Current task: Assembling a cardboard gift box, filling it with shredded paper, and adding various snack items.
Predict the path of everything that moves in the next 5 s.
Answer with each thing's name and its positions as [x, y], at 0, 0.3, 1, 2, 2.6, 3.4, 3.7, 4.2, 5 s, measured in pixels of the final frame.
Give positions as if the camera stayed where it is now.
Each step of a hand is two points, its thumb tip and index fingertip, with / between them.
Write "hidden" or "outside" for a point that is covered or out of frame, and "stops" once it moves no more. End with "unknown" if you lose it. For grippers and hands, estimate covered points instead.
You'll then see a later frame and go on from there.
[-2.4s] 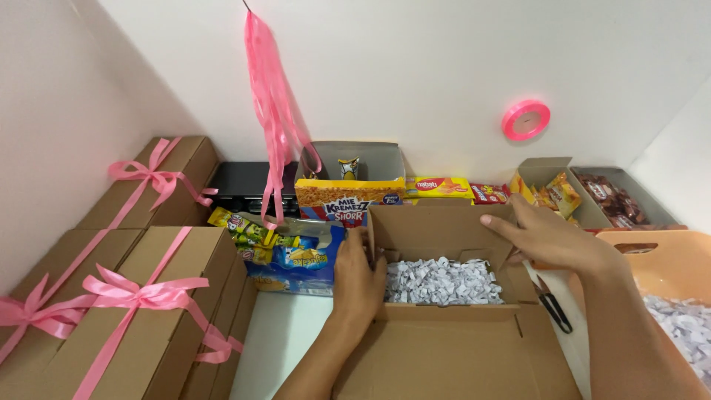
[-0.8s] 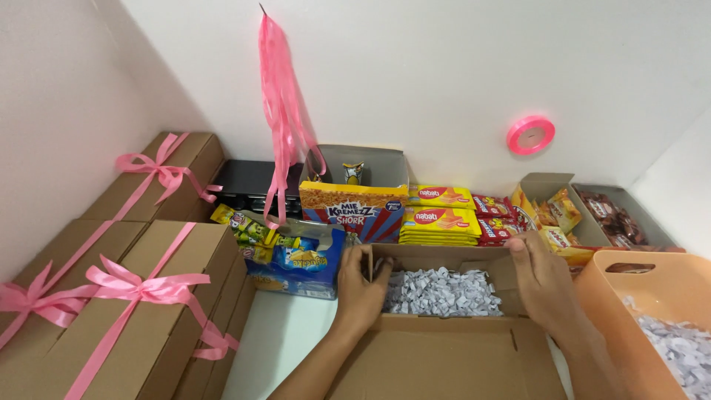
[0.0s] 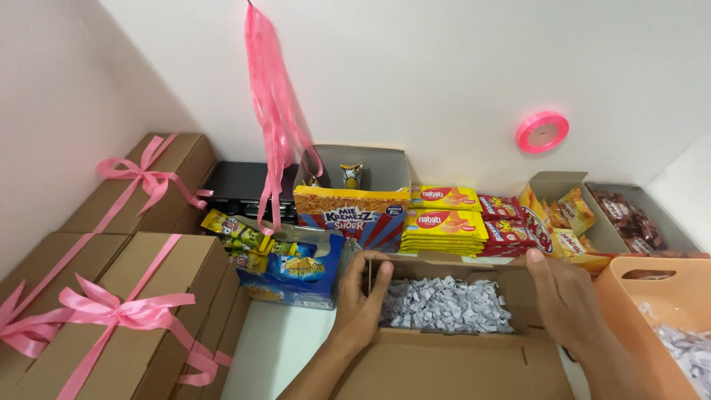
left hand: [386, 265]/[389, 264] [392, 285]/[392, 261] [387, 269]/[390, 264] [381, 281]/[391, 263] [387, 279]/[391, 261] [387, 276]/[387, 264] [387, 271]/[389, 264] [392, 270]/[392, 263] [399, 270]/[395, 268]
right hand: [534, 254]/[549, 291] [536, 254]/[549, 291] [535, 257]/[509, 275] [534, 256]/[513, 276] [533, 256]/[510, 270] [532, 311]/[498, 273] [528, 314]/[498, 281] [529, 317]/[505, 283] [521, 317]/[503, 277]

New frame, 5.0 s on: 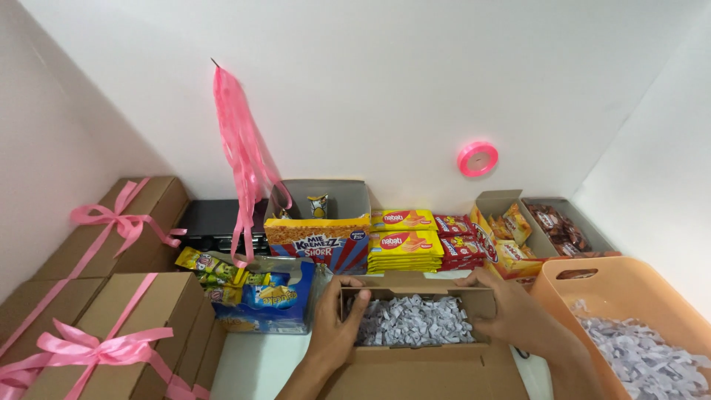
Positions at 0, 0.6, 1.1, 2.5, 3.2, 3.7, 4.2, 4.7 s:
yellow Nabati wafer packet: [402, 220] [402, 220] [398, 219] [420, 292] [415, 305] [416, 307] [418, 306] [424, 308]
left hand: [364, 290]/[362, 289] [361, 288]/[365, 287] [363, 288]/[362, 288] [355, 287]/[358, 292] [355, 290]/[362, 283] [356, 289]/[363, 286] [357, 288]/[362, 279] [351, 296]/[346, 266]
right hand: [475, 322]/[458, 288] [454, 231]/[445, 222] [397, 232]/[395, 211] [439, 300]/[415, 278] [416, 321]/[413, 308] [422, 319]/[422, 319] [431, 300]/[446, 310] [494, 256]/[478, 275]

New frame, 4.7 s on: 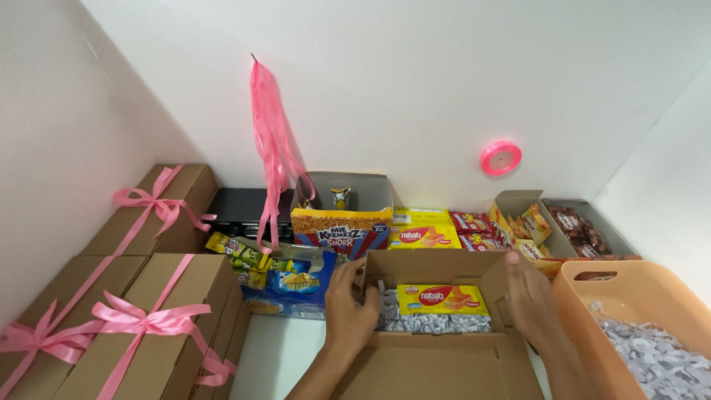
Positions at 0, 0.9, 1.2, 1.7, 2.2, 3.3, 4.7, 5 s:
red snack packet: [481, 241] [481, 241] [481, 241] [481, 241] [477, 244] [488, 209] [382, 315] [381, 314]
left hand: [372, 286]/[367, 257] [386, 276]/[368, 249] [377, 286]/[375, 269] [382, 280]/[378, 274] [380, 278]/[374, 274] [378, 275]/[371, 269] [367, 274]/[379, 267] [368, 273]/[380, 267]
right hand: [514, 254]/[496, 272] [509, 263]/[497, 283] [516, 276]/[493, 269] [528, 236]/[503, 238] [480, 261]/[477, 234] [491, 212]/[495, 193] [383, 323]/[376, 326] [385, 320]/[377, 325]

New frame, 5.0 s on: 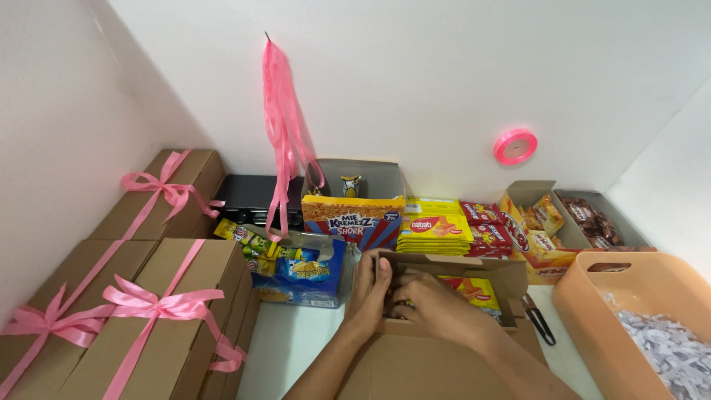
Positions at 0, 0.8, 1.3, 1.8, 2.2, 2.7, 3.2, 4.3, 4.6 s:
brown chocolate snack packet: hidden hidden [611, 214] [580, 178] [501, 301] [458, 310] [460, 309] hidden hidden
left hand: [383, 261]/[392, 256] [385, 261]/[391, 261] [387, 261]/[391, 260] [389, 261]/[390, 257] [388, 263]/[391, 258] [389, 262]/[392, 259] [391, 263]/[386, 248] [425, 328]/[406, 291] [426, 324]/[408, 295]
right hand: [398, 309]/[389, 314] [612, 233]/[623, 224] [613, 219]/[633, 227] [596, 170]/[592, 187] [501, 307]/[515, 316] [464, 315]/[459, 313] [496, 272]/[515, 292] [461, 330]/[463, 305] [462, 324]/[461, 299]

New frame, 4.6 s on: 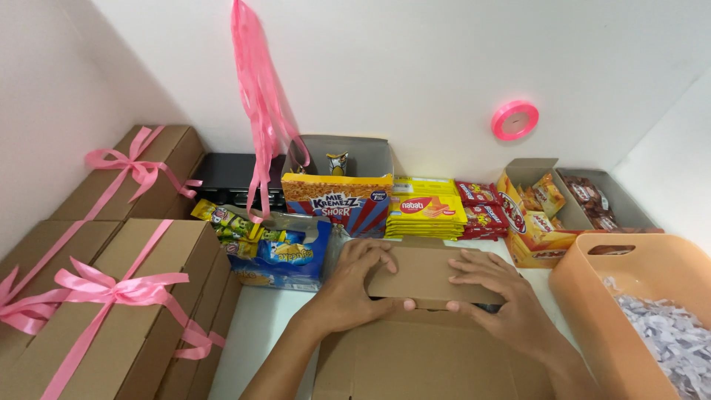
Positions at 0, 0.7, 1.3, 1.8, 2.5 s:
left hand: [409, 309]/[392, 278] [409, 308]/[391, 279] [410, 306]/[407, 264] [408, 299]/[394, 244] [413, 301]/[391, 244]
right hand: [449, 309]/[449, 282] [448, 308]/[447, 284] [454, 296]/[450, 280] [445, 301]/[453, 250] [437, 303]/[430, 259]

